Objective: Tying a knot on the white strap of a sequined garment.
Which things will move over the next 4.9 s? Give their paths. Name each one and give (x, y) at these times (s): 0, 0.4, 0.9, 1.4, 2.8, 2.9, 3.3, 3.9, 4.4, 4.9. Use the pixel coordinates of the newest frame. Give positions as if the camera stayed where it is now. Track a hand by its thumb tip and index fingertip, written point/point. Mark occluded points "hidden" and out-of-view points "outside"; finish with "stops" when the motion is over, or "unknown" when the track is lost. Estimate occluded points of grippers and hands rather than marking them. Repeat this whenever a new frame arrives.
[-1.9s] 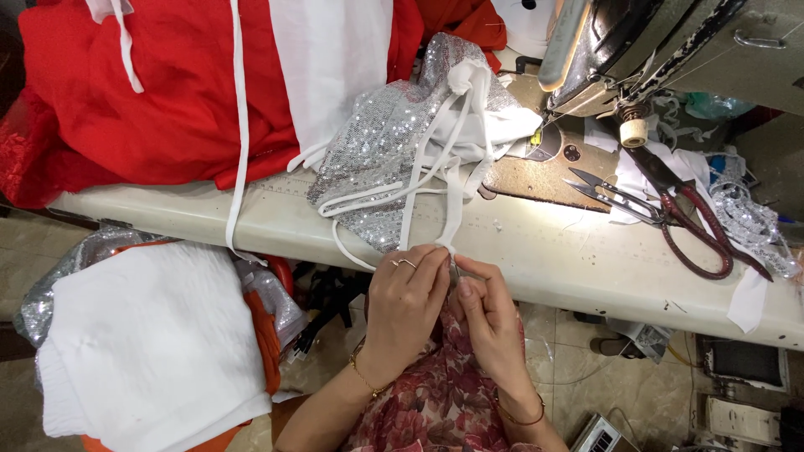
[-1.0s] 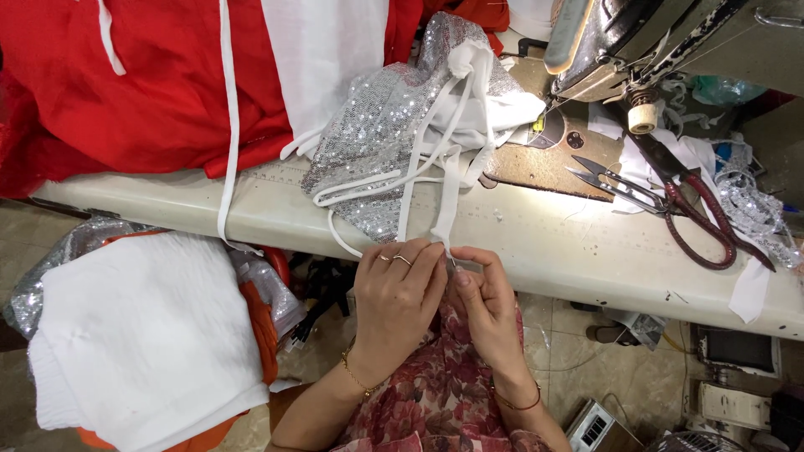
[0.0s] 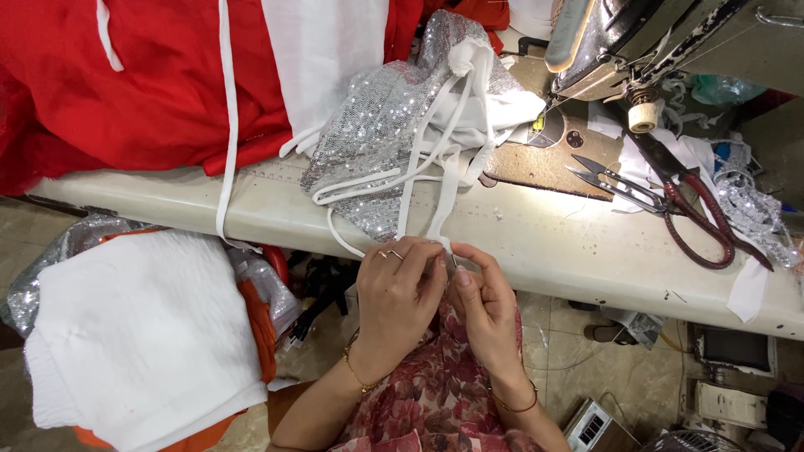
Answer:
right hand: (460, 274)/(454, 248) (459, 274)/(451, 255) (460, 276)/(451, 260) (466, 276)/(460, 267) (465, 281)/(462, 274) (466, 283)/(463, 274) (464, 281)/(461, 272) (458, 275)/(457, 267) (451, 279)/(445, 252) (458, 276)/(455, 256)

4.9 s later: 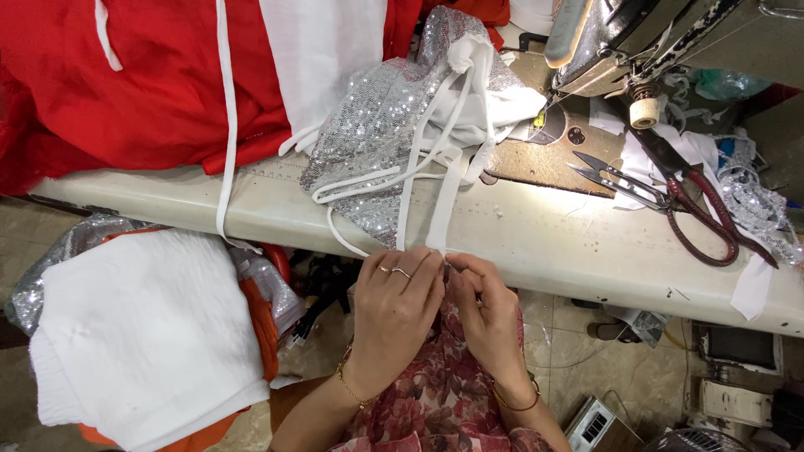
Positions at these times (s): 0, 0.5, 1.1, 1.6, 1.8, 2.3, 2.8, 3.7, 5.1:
left hand: (438, 272)/(434, 254) (433, 255)/(434, 248) (431, 255)/(429, 244) (438, 269)/(432, 253) (440, 277)/(438, 261) (437, 256)/(433, 249) (432, 255)/(433, 250) (433, 260)/(432, 251) (441, 262)/(433, 252)

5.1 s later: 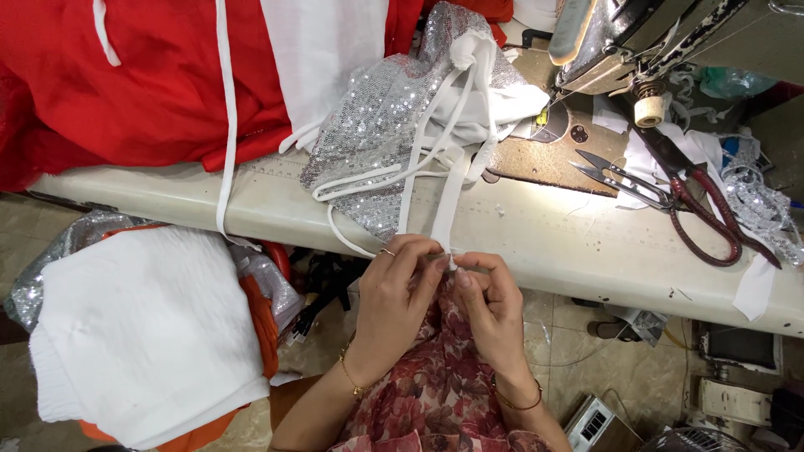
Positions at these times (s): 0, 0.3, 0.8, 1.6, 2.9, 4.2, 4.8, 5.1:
left hand: (442, 260)/(434, 251) (441, 259)/(437, 249) (448, 262)/(445, 255) (443, 265)/(439, 257) (407, 96)/(397, 102) (456, 248)/(464, 248) (447, 258)/(448, 244) (447, 262)/(444, 249)
right hand: (463, 275)/(456, 262) (466, 275)/(460, 265) (472, 271)/(463, 266) (468, 275)/(452, 253) (473, 268)/(476, 245) (470, 276)/(472, 251) (472, 277)/(473, 263) (468, 274)/(469, 262)

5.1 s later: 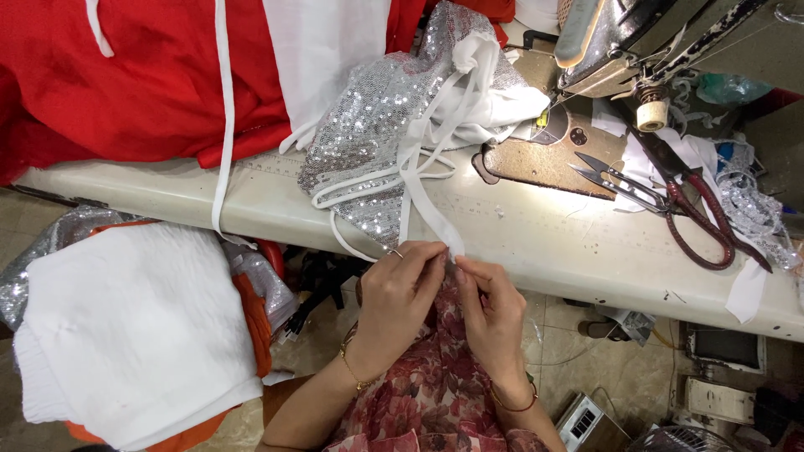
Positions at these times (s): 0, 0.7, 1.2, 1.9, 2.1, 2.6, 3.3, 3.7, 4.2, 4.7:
left hand: (441, 260)/(438, 248) (441, 253)/(437, 244) (436, 253)/(441, 247) (432, 258)/(439, 249) (431, 258)/(436, 248) (425, 267)/(426, 255) (426, 266)/(421, 255) (422, 257)/(422, 244) stops
right hand: (461, 272)/(462, 260) (458, 274)/(459, 253) (457, 276)/(458, 254) (459, 279)/(458, 261) (458, 281)/(455, 265) (454, 279)/(450, 267) (448, 279)/(444, 256) (451, 280)/(446, 261) (448, 283)/(441, 257) (449, 280)/(442, 254)

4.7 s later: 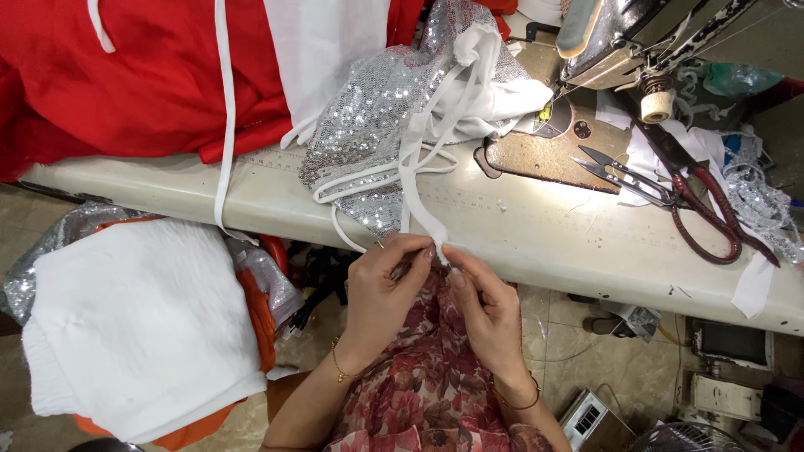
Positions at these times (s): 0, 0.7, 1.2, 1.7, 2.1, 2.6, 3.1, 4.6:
left hand: (428, 253)/(429, 241) (433, 264)/(428, 245) (440, 274)/(438, 255) (433, 257)/(443, 246) (432, 253)/(436, 250) (445, 271)/(449, 269) (428, 255)/(428, 242) (429, 270)/(435, 266)

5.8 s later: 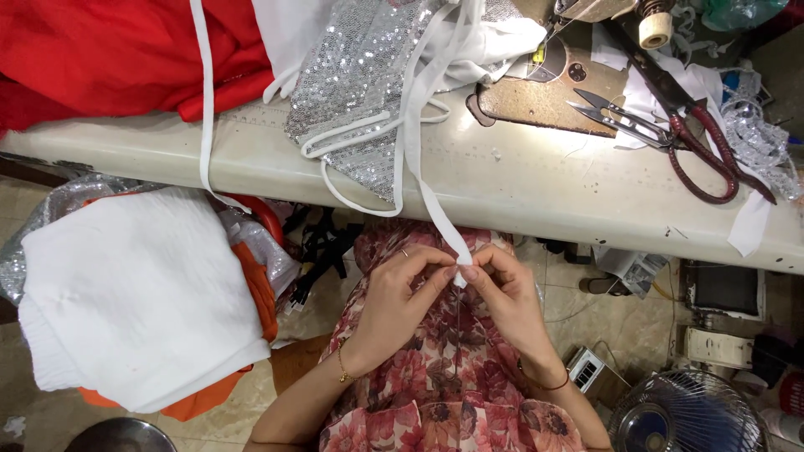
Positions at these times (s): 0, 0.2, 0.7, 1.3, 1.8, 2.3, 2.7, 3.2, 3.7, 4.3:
thin metal loop turner: (459, 320) (459, 321) (458, 321) (462, 324) (461, 326) (457, 306) (462, 285) hidden hidden hidden
left hand: (450, 270)/(450, 260) (448, 273)/(451, 263) (446, 280)/(447, 269) (457, 282)/(453, 268) (459, 273)/(472, 258) (451, 263)/(456, 256) (452, 250)/(454, 239) (453, 242)/(459, 236) (452, 243)/(457, 241) (454, 250)/(456, 248)
right hand: (467, 269)/(466, 275) (466, 270)/(468, 275) (466, 272)/(466, 275) (475, 258)/(464, 258) (464, 263)/(450, 262) (462, 307)/(457, 275) (465, 295)/(463, 258) (476, 279)/(467, 246) (474, 276)/(461, 248) (475, 271)/(466, 257)

